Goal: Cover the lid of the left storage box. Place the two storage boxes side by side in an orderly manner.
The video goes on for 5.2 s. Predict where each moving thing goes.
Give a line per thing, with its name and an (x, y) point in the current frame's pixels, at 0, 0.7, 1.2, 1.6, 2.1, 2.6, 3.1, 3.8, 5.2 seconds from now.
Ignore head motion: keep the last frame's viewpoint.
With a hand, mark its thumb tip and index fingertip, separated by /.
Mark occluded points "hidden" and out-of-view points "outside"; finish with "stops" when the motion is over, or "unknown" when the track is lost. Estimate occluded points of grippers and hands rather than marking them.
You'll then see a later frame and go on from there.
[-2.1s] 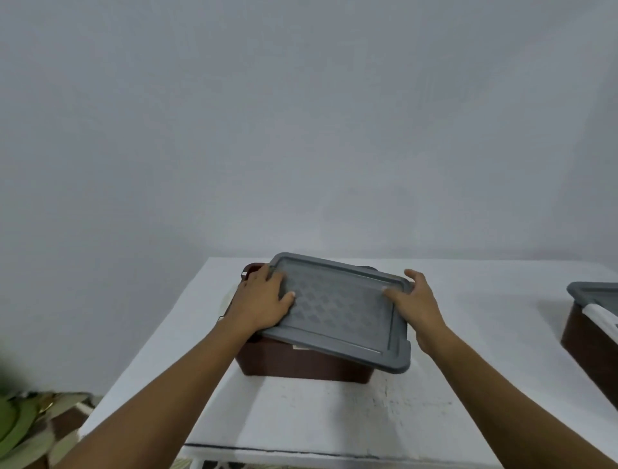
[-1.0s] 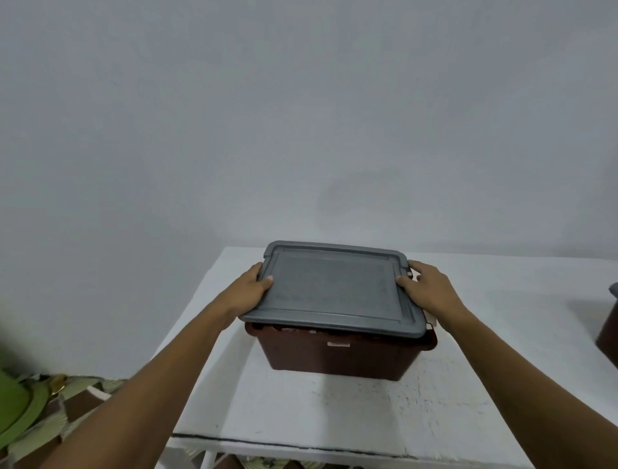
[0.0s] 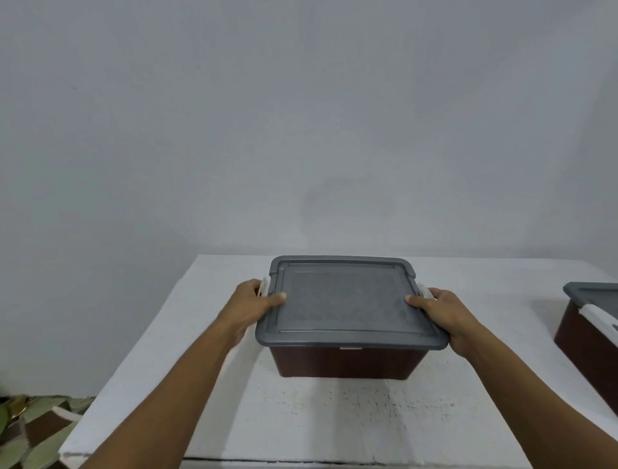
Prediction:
brown storage box: (346, 360) (346, 359) (347, 359) (346, 360) (346, 360) (377, 355) (399, 341) (363, 274) (367, 267)
gray box lid: (346, 300) (345, 300) (345, 301) (343, 299) (345, 300) (377, 296) (394, 286) (363, 235) (360, 231)
left hand: (283, 290)/(277, 292) (279, 281)/(274, 281) (278, 280)/(271, 272) (286, 282)/(280, 258) (300, 299)/(284, 268) (327, 299)/(309, 277) (341, 280)/(328, 266) (320, 234)/(316, 231) (344, 244)/(335, 247)
right hand: (405, 297)/(410, 298) (436, 289)/(417, 301) (412, 290)/(414, 296) (393, 280)/(397, 270) (386, 297)/(399, 272) (446, 289)/(444, 282) (456, 289)/(455, 274) (415, 241)/(405, 239) (417, 248)/(419, 240)

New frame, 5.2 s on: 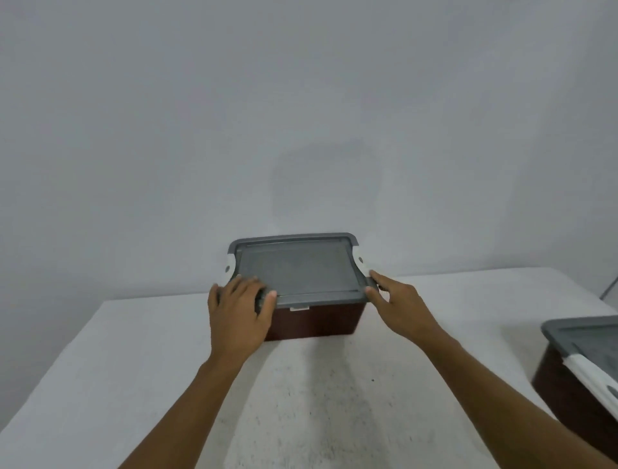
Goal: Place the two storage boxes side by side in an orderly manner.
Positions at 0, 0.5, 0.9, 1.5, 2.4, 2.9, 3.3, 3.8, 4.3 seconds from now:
brown storage box: (577, 401) outside outside (518, 462) (504, 448) stops
gray box lid: (591, 353) outside outside (550, 393) (516, 322) (501, 325) (506, 336) (523, 365) (522, 387)
left hand: (272, 292)/(266, 291) (434, 350)/(404, 321) outside/(588, 372) (478, 394)/(452, 369) (417, 307)/(418, 316) (404, 310)/(400, 315) (411, 320)/(407, 322) (413, 318)/(408, 332) (432, 366)/(416, 350)
right hand: (366, 287)/(370, 272) (605, 369)/(586, 354) outside outside/(606, 359) outside/(605, 264) (604, 272)/(575, 275) (606, 292)/(580, 292) outside/(602, 309) outside/(608, 327)

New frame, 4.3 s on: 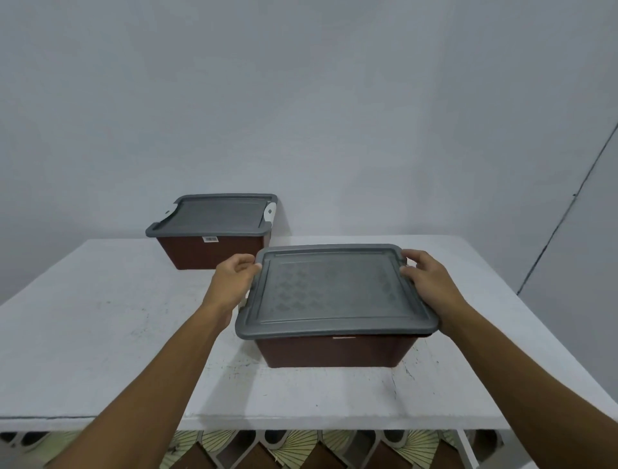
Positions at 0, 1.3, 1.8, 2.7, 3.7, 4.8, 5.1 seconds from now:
brown storage box: (334, 349) (333, 349) (334, 349) (359, 327) (323, 262) (299, 248) (304, 251)
gray box lid: (334, 288) (332, 289) (334, 289) (363, 271) (322, 219) (295, 208) (301, 211)
left hand: (260, 263)/(258, 256) (246, 279)/(255, 285) (264, 275)/(256, 273) (317, 277)/(294, 257) (288, 239)/(273, 243) (258, 219)/(259, 211) (262, 216)/(259, 204)
right hand: (406, 265)/(401, 249) (396, 280)/(408, 271) (404, 272)/(408, 266) (409, 318)/(424, 264) (353, 247)/(367, 229) (327, 214)/(344, 217) (334, 212)/(350, 204)

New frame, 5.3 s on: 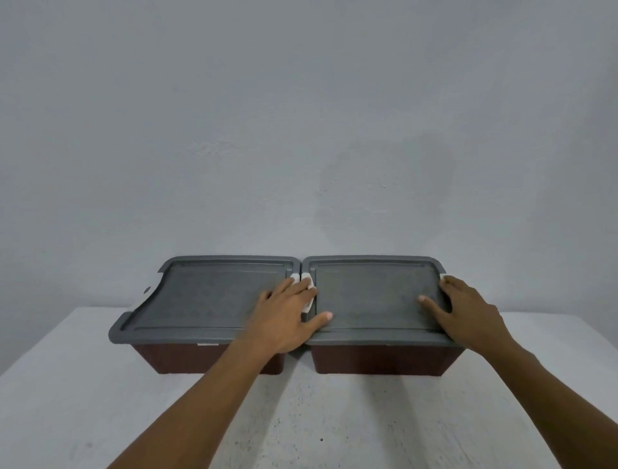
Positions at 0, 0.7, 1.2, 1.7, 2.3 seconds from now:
left hand: (330, 313)/(315, 283) (239, 314)/(237, 282) (208, 305)/(192, 280) (203, 321)/(211, 295) (243, 337)/(244, 316)
right hand: (420, 296)/(437, 283) (352, 310)/(357, 293) (272, 313)/(281, 284) (273, 313)/(285, 288) (352, 343)/(356, 320)

